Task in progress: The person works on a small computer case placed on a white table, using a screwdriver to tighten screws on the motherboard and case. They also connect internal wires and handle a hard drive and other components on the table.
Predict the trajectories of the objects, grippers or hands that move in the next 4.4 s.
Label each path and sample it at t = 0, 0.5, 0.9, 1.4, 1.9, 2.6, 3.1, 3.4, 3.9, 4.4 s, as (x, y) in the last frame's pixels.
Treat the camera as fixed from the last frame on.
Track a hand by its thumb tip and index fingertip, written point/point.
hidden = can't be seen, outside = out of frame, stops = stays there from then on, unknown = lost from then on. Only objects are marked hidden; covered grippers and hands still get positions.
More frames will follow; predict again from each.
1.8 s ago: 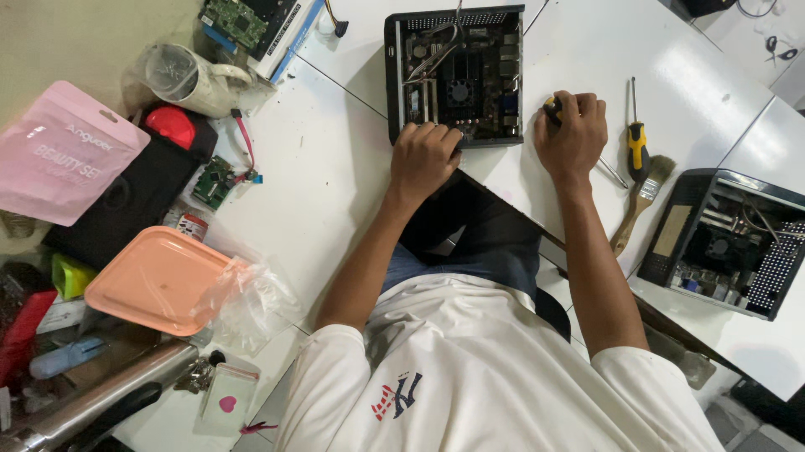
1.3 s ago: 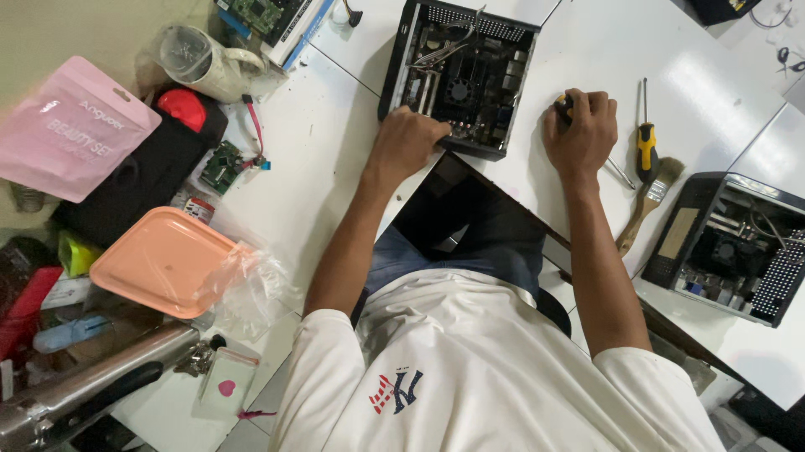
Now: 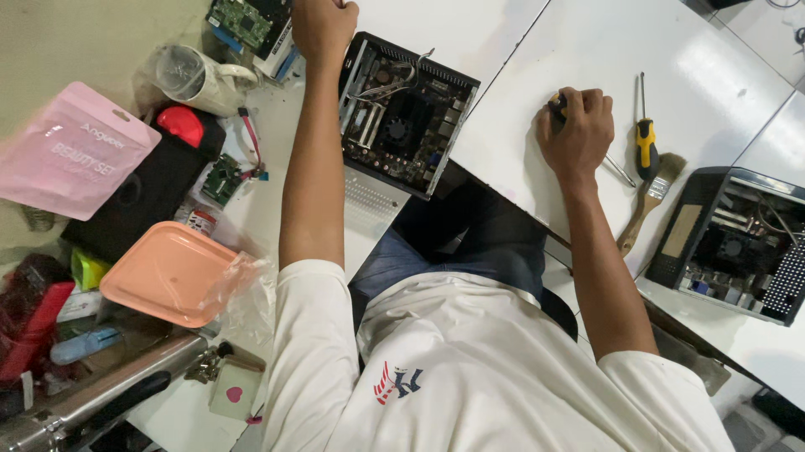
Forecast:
power adapter cable with black and white connectors: hidden (383, 34) (406, 80) (442, 94) (436, 101) (451, 92) (394, 49) (390, 74) (376, 84) (372, 84)
left hand: (348, 5)/(340, 1) (384, 41)/(379, 33) (408, 97)/(399, 86) (387, 130)/(374, 81) (367, 103)/(344, 84) (370, 107)/(358, 94) (330, 81)/(326, 66) (321, 80)/(328, 73) (332, 83)/(334, 75) (336, 91)/(339, 75)
right hand: (551, 112)/(561, 97) (516, 117)/(541, 88) (407, 101)/(412, 107) (396, 84)/(391, 84) (385, 92)/(380, 85) (398, 92)/(387, 88) (350, 51)/(351, 39) (367, 67)/(364, 55) (365, 74)/(364, 67) (357, 70)/(355, 66)

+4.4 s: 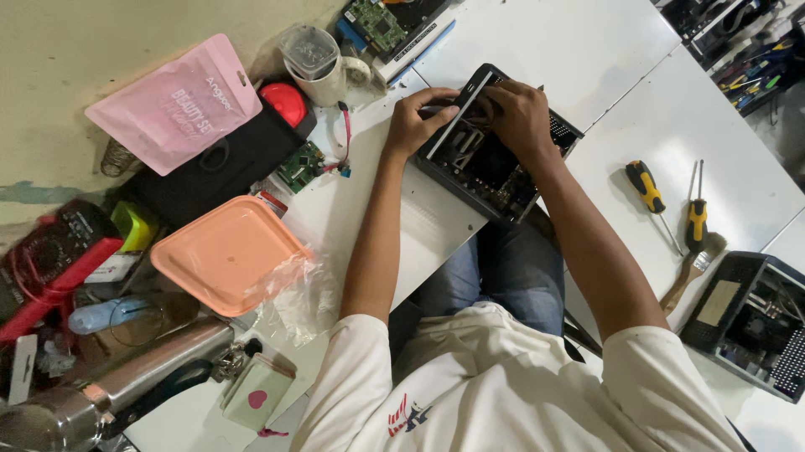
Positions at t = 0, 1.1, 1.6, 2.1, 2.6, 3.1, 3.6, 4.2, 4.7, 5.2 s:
left hand: (455, 109)/(458, 94) (457, 111)/(458, 97) (507, 143)/(499, 102) (517, 168)/(503, 106) (512, 170)/(503, 105) (514, 169)/(506, 105) (518, 169)/(509, 105) stops
right hand: (478, 94)/(477, 91) (500, 110)/(492, 95) (581, 221)/(591, 207) (554, 232)/(588, 210) (554, 231)/(590, 211) (551, 229)/(595, 196) (554, 227)/(597, 196) (575, 221)/(597, 201) stops

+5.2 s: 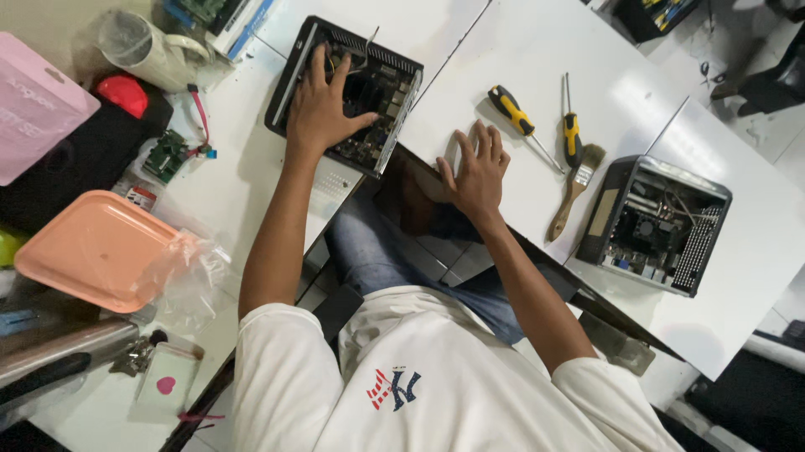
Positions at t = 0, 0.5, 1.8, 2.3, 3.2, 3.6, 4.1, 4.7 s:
open black mini computer case: (345, 97) (345, 97) (345, 97) (345, 97) (345, 97) (345, 97) (384, 76) (382, 77)
left hand: (378, 116)/(348, 56) (379, 108)/(347, 54) (368, 281)/(358, 278) (371, 293)/(356, 287) (383, 261)/(369, 252) (379, 194)/(369, 197) (332, 86)/(322, 54) (327, 89)/(314, 46)
right hand: (440, 160)/(458, 136) (444, 162)/(457, 134) (435, 177)/(457, 136) (467, 204)/(473, 158) (472, 206)/(479, 165) (474, 203)/(486, 161) (477, 208)/(488, 162) (506, 163)/(519, 144)

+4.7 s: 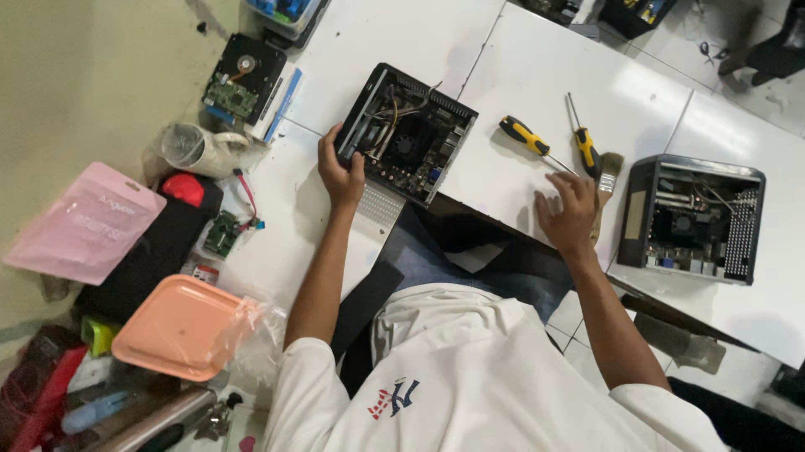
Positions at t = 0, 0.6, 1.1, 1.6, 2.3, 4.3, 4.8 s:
open black mini computer case: (405, 134) (425, 125) (425, 128) (428, 130) (421, 125) (392, 27) (392, 27)
large yellow and black screwdriver: (535, 144) (529, 135) (528, 140) (528, 140) (524, 140) (734, 147) (763, 265)
left hand: (359, 155)/(343, 122) (366, 135)/(366, 105) (365, 134)/(361, 104) (372, 137)/(370, 106) (445, 184)/(446, 163) (695, 262)/(725, 264) (640, 248)/(636, 255)
right hand: (536, 191)/(545, 171) (515, 139)/(524, 118) (514, 144)/(524, 122) (515, 144)/(523, 125) (517, 144)/(524, 124) (719, 130)/(717, 136) (733, 271)/(750, 275)

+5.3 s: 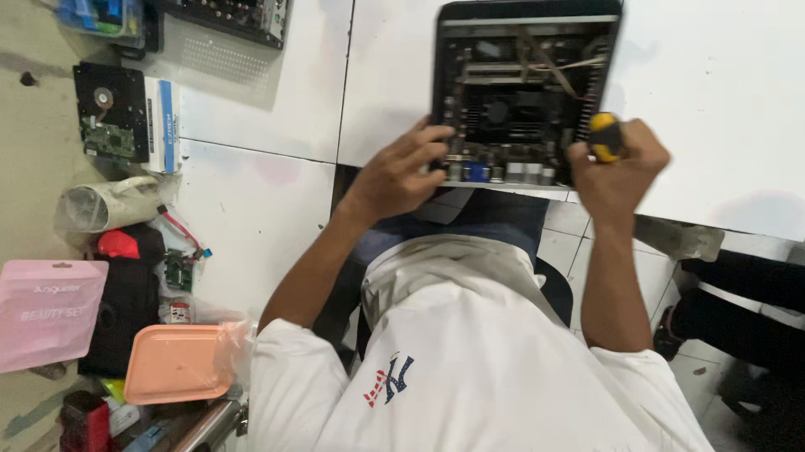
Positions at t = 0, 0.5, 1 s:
open mini computer case with beige label: (523, 95) (399, 98) (399, 91)
large yellow and black screwdriver: (608, 141) (463, 123) (577, 67)
left hand: (447, 171)/(433, 179) (353, 168)/(346, 166) (312, 102)/(318, 89)
right hand: (579, 142)/(600, 151) (451, 129)/(468, 127) (607, 38)/(563, 61)

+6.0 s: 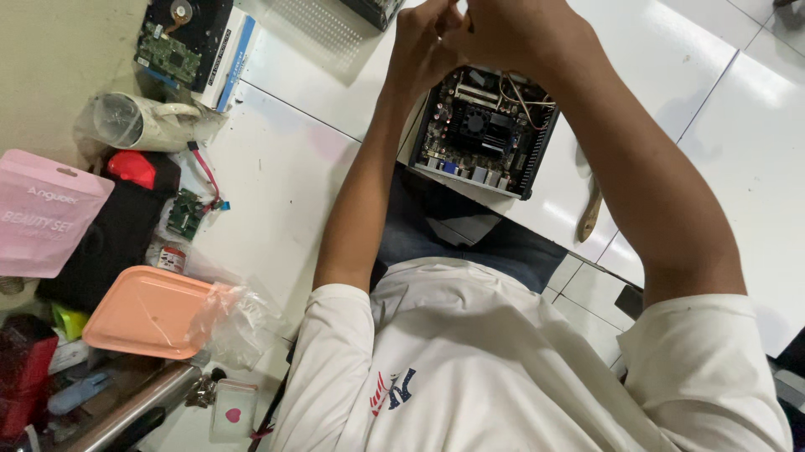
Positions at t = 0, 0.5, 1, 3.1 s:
large yellow and black screwdriver: (463, 15) (449, 20) (458, 18) (477, 31)
left hand: (469, 39)/(449, 33) (464, 43)/(475, 44) (475, 43)/(464, 28) (500, 75)/(479, 20)
right hand: (462, 36)/(467, 22) (432, 57)/(462, 23) (466, 14)/(478, 19) (482, 42)/(463, 41)

